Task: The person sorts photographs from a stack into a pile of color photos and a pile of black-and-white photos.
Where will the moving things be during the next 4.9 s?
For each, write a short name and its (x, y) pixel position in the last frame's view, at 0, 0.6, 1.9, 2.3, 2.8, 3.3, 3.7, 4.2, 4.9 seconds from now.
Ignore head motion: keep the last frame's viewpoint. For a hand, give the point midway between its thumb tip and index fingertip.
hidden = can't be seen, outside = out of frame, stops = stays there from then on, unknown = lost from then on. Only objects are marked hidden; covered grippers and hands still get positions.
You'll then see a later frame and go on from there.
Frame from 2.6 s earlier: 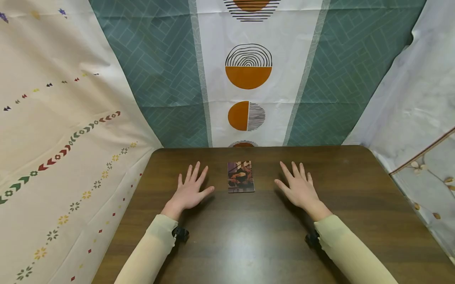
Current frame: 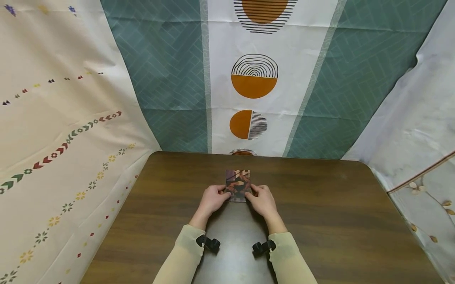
red and orange color photo: (238, 185) (238, 184) (246, 182) (264, 182) (282, 185) (287, 186) stops
left hand: (226, 189) (226, 186) (233, 185) (252, 187) (269, 189) (274, 191) stops
right hand: (247, 189) (248, 189) (255, 188) (274, 188) (291, 192) (296, 191) (295, 194) stops

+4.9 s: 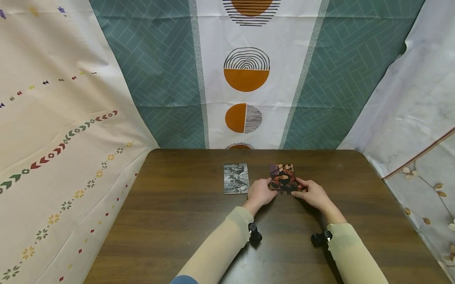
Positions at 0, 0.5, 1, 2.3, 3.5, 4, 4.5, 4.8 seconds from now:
left hand: (273, 185) (273, 184) (261, 181) (221, 182) stops
right hand: (292, 186) (292, 186) (294, 185) (258, 182) (245, 182) stops

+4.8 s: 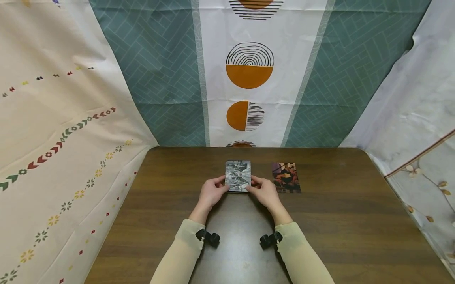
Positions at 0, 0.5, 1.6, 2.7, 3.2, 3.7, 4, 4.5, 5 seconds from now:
light gray black-and-white photo: (238, 176) (236, 174) (202, 176) (190, 180) stops
left hand: (226, 181) (224, 179) (189, 181) (178, 189) (177, 189) (177, 190) (176, 189) (177, 188) (176, 185)
right hand: (247, 182) (245, 180) (209, 184) (196, 190) (195, 188) stops

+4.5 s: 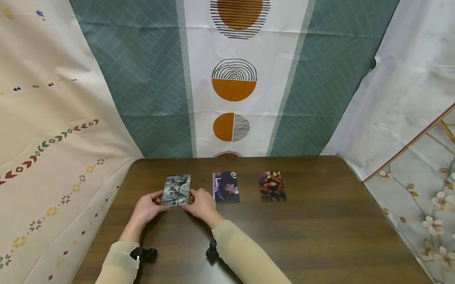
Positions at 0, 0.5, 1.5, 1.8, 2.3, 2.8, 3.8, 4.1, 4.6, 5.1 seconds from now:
left hand: (164, 200) (163, 197) (197, 191) (208, 192) (213, 192) stops
right hand: (183, 198) (185, 196) (220, 184) (228, 184) (236, 186) (237, 189) stops

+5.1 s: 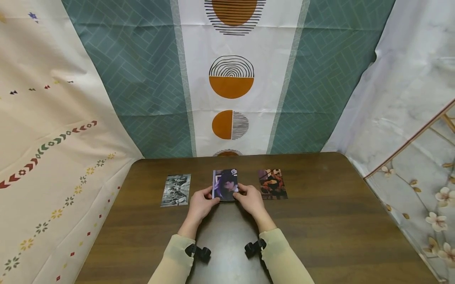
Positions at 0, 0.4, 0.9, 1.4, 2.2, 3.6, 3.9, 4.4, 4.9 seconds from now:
purple portrait photo: (225, 185) (225, 183) (226, 182) (229, 181) (246, 178) (272, 181) stops
left hand: (214, 193) (214, 192) (214, 191) (218, 189) (234, 188) (262, 190) stops
right hand: (234, 189) (234, 188) (234, 187) (238, 184) (255, 184) (282, 186) stops

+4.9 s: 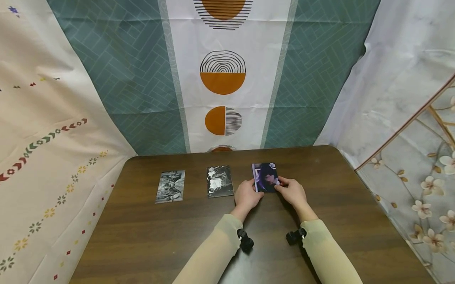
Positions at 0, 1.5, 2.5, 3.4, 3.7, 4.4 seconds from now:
left hand: (257, 186) (257, 187) (257, 187) (238, 182) (220, 183) (207, 186)
right hand: (276, 182) (276, 182) (277, 182) (261, 178) (248, 179) (229, 184)

